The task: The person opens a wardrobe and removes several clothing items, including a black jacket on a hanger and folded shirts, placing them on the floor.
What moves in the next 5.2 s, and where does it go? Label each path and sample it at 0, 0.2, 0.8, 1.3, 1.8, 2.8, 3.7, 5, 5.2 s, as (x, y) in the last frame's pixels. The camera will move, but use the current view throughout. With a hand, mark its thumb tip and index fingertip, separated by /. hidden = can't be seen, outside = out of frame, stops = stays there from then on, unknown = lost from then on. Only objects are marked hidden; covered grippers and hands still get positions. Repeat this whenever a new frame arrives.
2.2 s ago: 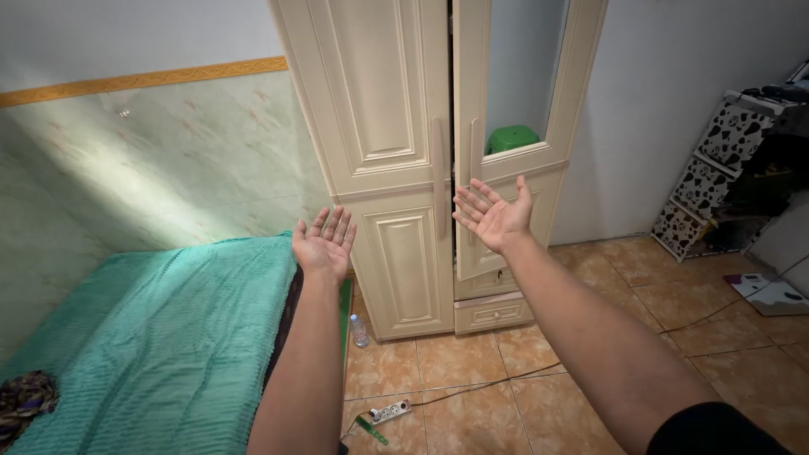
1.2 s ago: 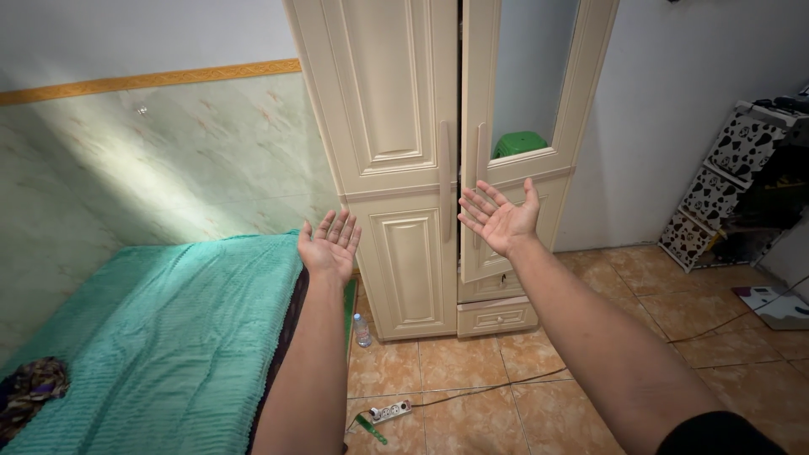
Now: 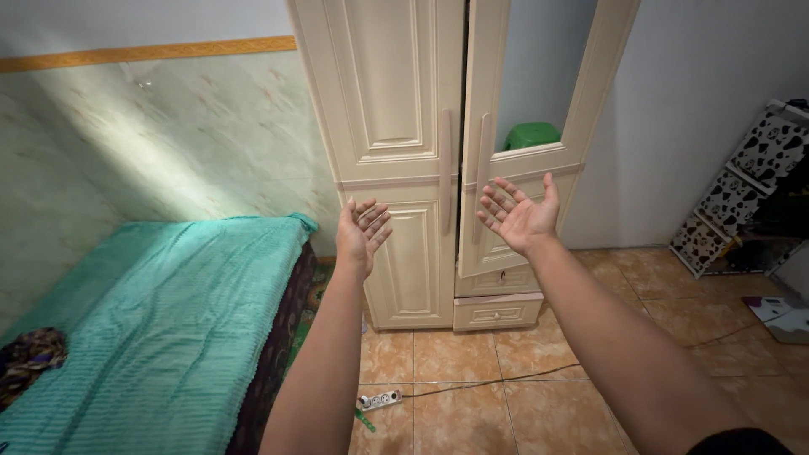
wardrobe door with mirror and blue backing: (531, 131) (531, 131) (531, 131) (542, 132) (552, 133) (670, 152) (703, 141) (667, 134) (667, 134)
cream panelled wardrobe door: (393, 149) (393, 149) (393, 149) (393, 149) (393, 149) (393, 149) (390, 138) (271, 138) (261, 138)
left hand: (349, 202)/(373, 202) (361, 187)/(384, 189) (422, 165)/(423, 163) (443, 170)/(439, 161) (444, 165)/(442, 161) (483, 164)/(481, 161) (461, 162)/(442, 156) (374, 190)/(350, 177) (366, 181)/(339, 170)
right hand: (551, 174)/(497, 181) (545, 160)/(500, 170) (531, 146)/(528, 154) (504, 146)/(514, 144) (506, 159)/(521, 158) (676, 191)/(700, 189) (722, 189)/(761, 187) (574, 152)/(589, 141) (560, 144)/(574, 135)

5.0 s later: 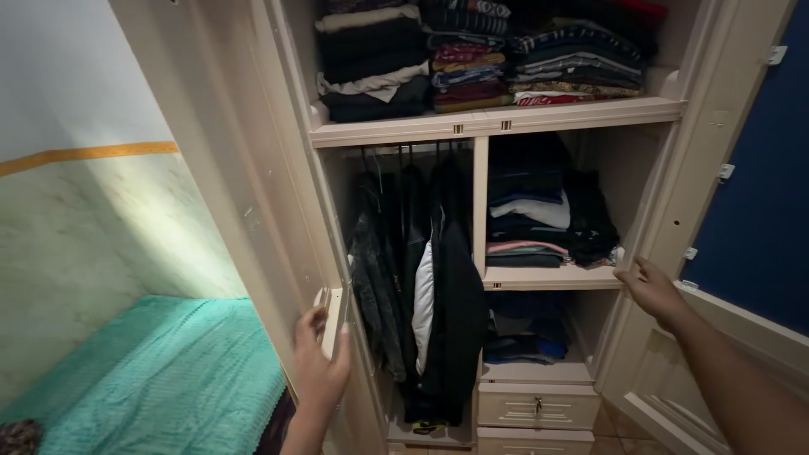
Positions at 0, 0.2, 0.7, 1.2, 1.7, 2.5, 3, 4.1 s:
cream panelled wardrobe door: (259, 240) (250, 237) (208, 232) (202, 233) (208, 223) (200, 219) stops
bunch of black jackets on black hangers: (442, 291) (442, 291) (442, 291) (442, 291) (442, 291) (442, 291) (442, 291) (441, 272)
left hand: (345, 328)/(319, 309) (338, 314)/(308, 297) (251, 295)/(230, 289) (224, 280)/(204, 278) (251, 279)/(244, 282) (348, 242)/(349, 240) (391, 190)/(387, 191) (393, 176)/(388, 175)
right hand: (618, 272)/(637, 257) (598, 262)/(617, 249) (587, 253)/(602, 242) (587, 249)/(602, 239) (588, 242)/(595, 233) (515, 226)/(512, 220) (453, 184)/(458, 179) (441, 171)/(448, 163)

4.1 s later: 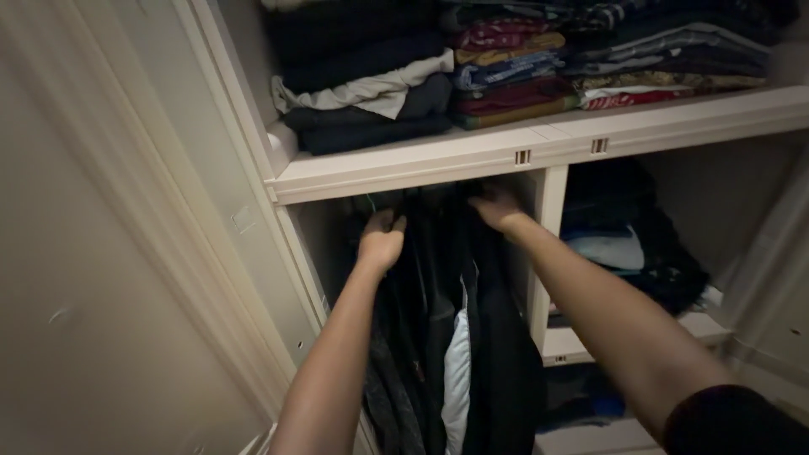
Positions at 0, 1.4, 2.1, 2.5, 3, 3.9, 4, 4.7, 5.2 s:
bunch of black jackets on black hangers: (474, 335) (471, 317) (471, 317) (469, 323) (473, 366) outside outside outside hidden
left hand: (402, 217)/(393, 213) (424, 178)/(409, 172) (420, 168)/(407, 159) (417, 187)/(409, 180) (437, 198)/(430, 202) (471, 287)/(467, 302) (459, 313)/(451, 321) outside unknown
right hand: (470, 199)/(477, 184) (451, 166)/(457, 144) (457, 175)/(467, 157) (457, 180)/(466, 163) (447, 211)/(460, 208) (472, 325)/(474, 307) (472, 379)/(467, 350) outside unknown

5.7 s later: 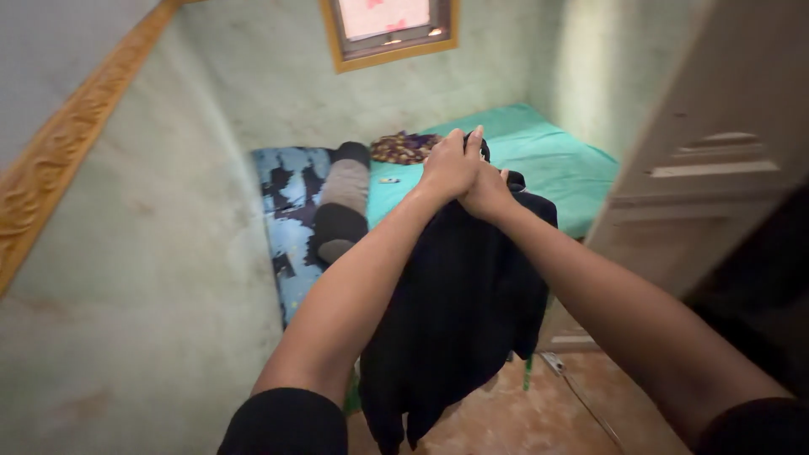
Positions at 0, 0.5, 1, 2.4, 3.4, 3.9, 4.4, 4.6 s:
bunch of black jackets on black hangers: (455, 310) (401, 292) (374, 275) (341, 244) (328, 258) stops
left hand: (479, 132)/(465, 148) (378, 151)/(366, 153) (326, 227)/(313, 222) (329, 228)/(312, 217) (428, 195)/(416, 175) (687, 223)/(684, 199) outside outside
right hand: (446, 176)/(448, 164) (359, 191)/(362, 186) (303, 165)/(316, 167) (330, 227)/(328, 207) (467, 194)/(477, 172) (758, 241)/(794, 223) outside outside

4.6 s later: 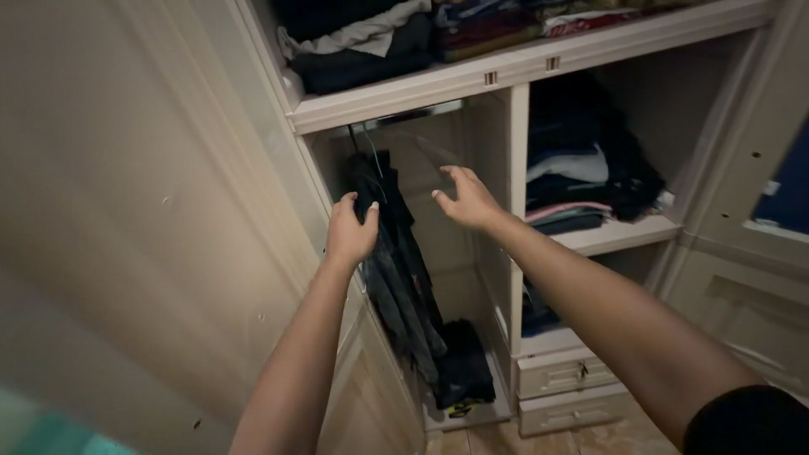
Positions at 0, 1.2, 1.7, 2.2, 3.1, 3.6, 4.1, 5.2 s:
bunch of dark patterned shirts with turquoise hanger: (402, 272) (388, 237) (390, 232) (393, 240) (422, 337) outside outside hidden
left hand: (374, 206)/(353, 193) (355, 147)/(349, 141) (355, 153)/(351, 148) (356, 146)/(350, 143) (386, 184)/(385, 192) (331, 303)/(328, 304) outside unknown
right hand: (436, 194)/(444, 168) (367, 147)/(369, 142) (368, 140)/(366, 134) (366, 150)/(367, 139) (390, 196)/(387, 191) (338, 306)/(336, 303) outside unknown

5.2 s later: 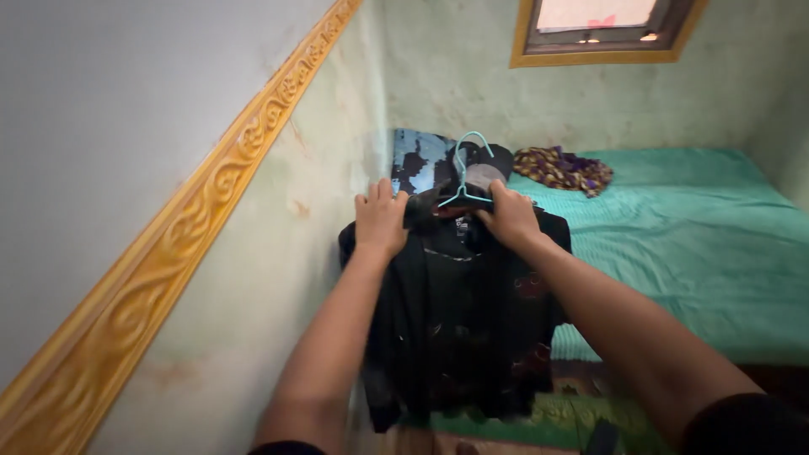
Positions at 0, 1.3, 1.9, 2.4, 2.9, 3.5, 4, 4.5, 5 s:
bunch of dark patterned shirts with turquoise hanger: (458, 310) (460, 254) (467, 278) (467, 278) hidden hidden hidden hidden hidden
left hand: (406, 226)/(402, 201) (438, 216)/(425, 204) (497, 220)/(483, 194) (630, 267)/(619, 233) outside unknown
right hand: (477, 212)/(494, 197) (465, 214)/(473, 192) (532, 220)/(548, 192) (711, 306)/(753, 282) outside unknown

